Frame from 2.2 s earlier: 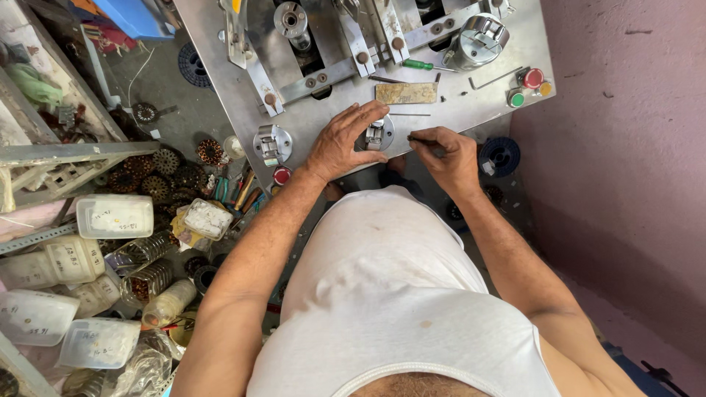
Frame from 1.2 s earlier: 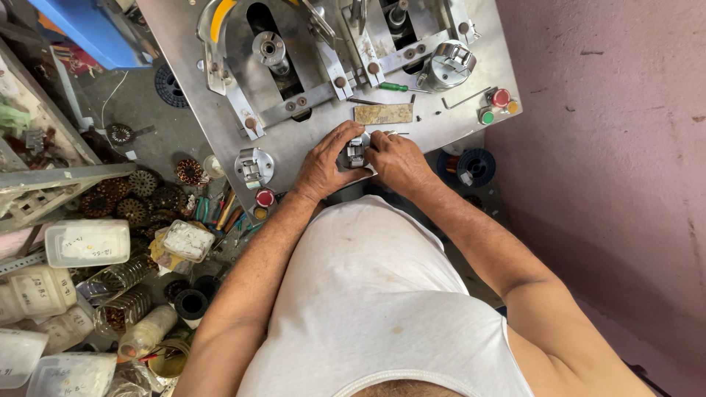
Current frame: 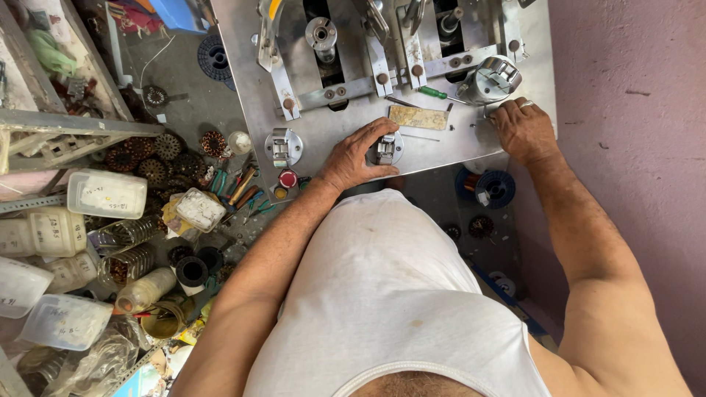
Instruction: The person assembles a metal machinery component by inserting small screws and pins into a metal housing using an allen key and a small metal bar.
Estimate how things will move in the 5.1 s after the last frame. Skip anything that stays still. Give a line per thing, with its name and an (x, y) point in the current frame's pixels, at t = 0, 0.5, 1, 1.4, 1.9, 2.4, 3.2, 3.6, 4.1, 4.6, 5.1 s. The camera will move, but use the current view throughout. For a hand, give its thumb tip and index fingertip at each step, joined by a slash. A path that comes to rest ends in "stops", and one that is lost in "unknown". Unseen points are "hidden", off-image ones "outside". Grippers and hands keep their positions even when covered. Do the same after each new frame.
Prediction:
L-shaped allen key: (487, 117) (440, 130) (409, 141) (407, 141) (404, 150) (403, 148) (403, 146) (404, 148) (404, 146) (441, 132) (491, 118)
left hand: (396, 175)/(394, 127) (395, 175)/(393, 127) (394, 175)/(392, 126) (394, 175)/(392, 127) (395, 175)/(392, 127) (395, 175)/(391, 126) (393, 175)/(390, 125) (393, 175)/(391, 126) (391, 175)/(389, 126) (390, 174)/(387, 124) (379, 163)/(371, 122)
right hand: (496, 116)/(500, 114) (443, 132)/(446, 129) (410, 145)/(410, 139) (405, 151)/(409, 145) (402, 150)/(406, 142) (398, 150)/(405, 145) (396, 149)/(401, 144) (396, 150)/(406, 146) (397, 151)/(404, 146) (435, 131)/(438, 125) (474, 125)/(480, 119)

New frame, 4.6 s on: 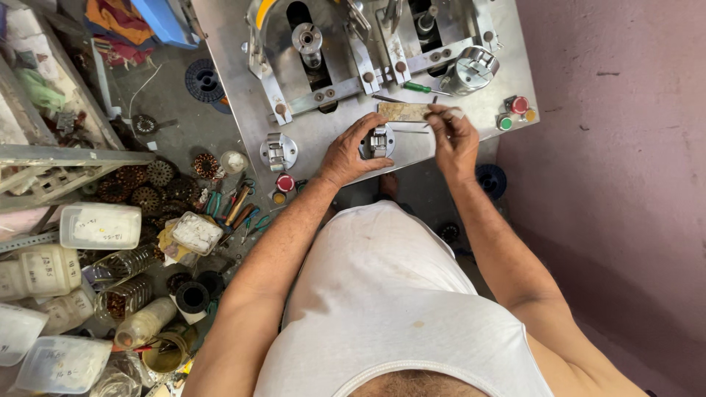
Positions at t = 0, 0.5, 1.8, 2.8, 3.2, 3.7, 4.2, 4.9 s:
L-shaped allen key: (437, 119) (483, 104) (417, 126) (378, 126) (381, 126) (381, 128) (382, 124) (387, 124)
left hand: (390, 166)/(383, 118) (378, 157)/(367, 117) (372, 142)/(370, 138) stops
right hand: (430, 120)/(433, 114) (467, 113)/(472, 107) (422, 130)/(421, 122) (379, 134)/(383, 125) (371, 139)/(376, 129) (366, 139)/(379, 133) stops

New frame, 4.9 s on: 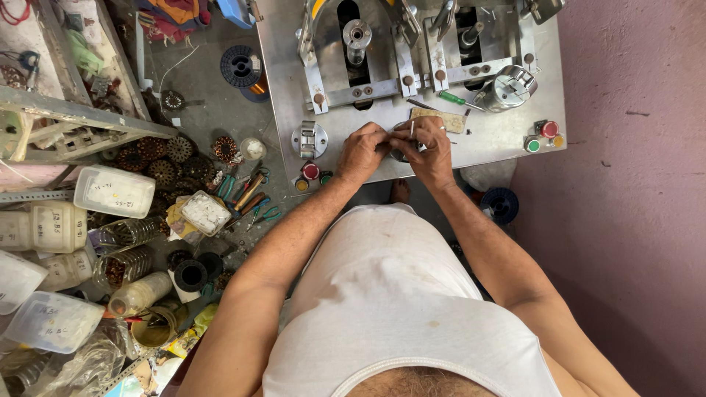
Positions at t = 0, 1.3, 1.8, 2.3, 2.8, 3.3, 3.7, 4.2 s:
left hand: (391, 146)/(392, 138) (394, 146)/(394, 139) (396, 170)/(399, 124) (406, 169)/(403, 123) (407, 171)/(404, 119) stops
right hand: (389, 144)/(398, 137) (397, 141)/(399, 126) (395, 140)/(392, 129) (397, 125)/(393, 118) (392, 147)/(398, 141) (407, 132)/(411, 123) (394, 140)/(407, 137) (409, 136)/(409, 130)

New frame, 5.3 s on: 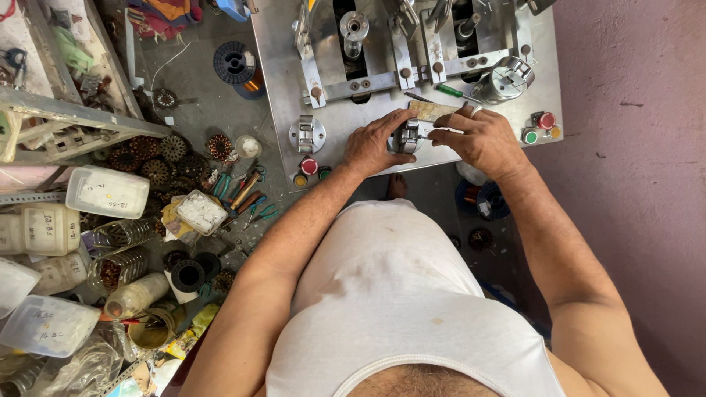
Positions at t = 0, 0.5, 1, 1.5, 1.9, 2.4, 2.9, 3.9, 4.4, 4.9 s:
round metal housing: (407, 136) (408, 137) (412, 143) (385, 107) (385, 107) (385, 107) hidden hidden hidden hidden
L-shaped allen key: (429, 137) (427, 135) (450, 126) (416, 108) hidden hidden hidden hidden hidden hidden
small red and white cardboard box: hidden hidden hidden hidden outside outside outside outside (268, 377) (268, 365)
left hand: (414, 166)/(413, 112) (418, 167)/(414, 112) (408, 170)/(407, 121) (315, 216)/(310, 208) (330, 284)/(325, 282) (312, 322)/(310, 320) outside outside (282, 359)/(277, 363) (271, 363)/(280, 348)
right hand: (440, 140)/(433, 135) (432, 128)/(452, 140) (463, 135)/(466, 133) (427, 114)/(430, 108) (385, 127)/(386, 117) unknown

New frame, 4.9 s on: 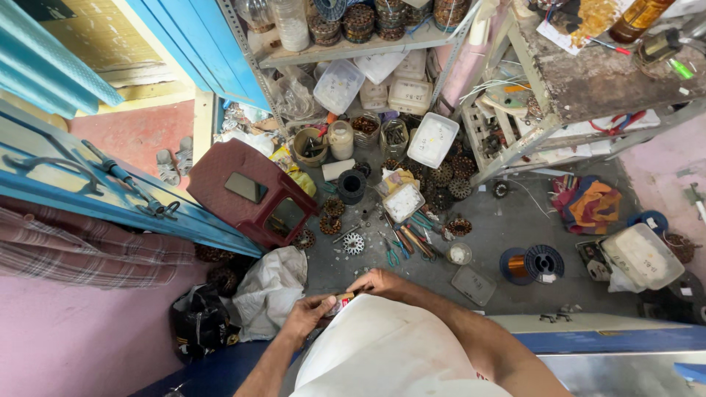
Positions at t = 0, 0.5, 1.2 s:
left hand: (335, 297)/(338, 297) (322, 287)/(323, 279) (334, 283)/(332, 273)
right hand: (356, 301)/(346, 291) (347, 313)/(334, 308) (348, 298)/(344, 289)

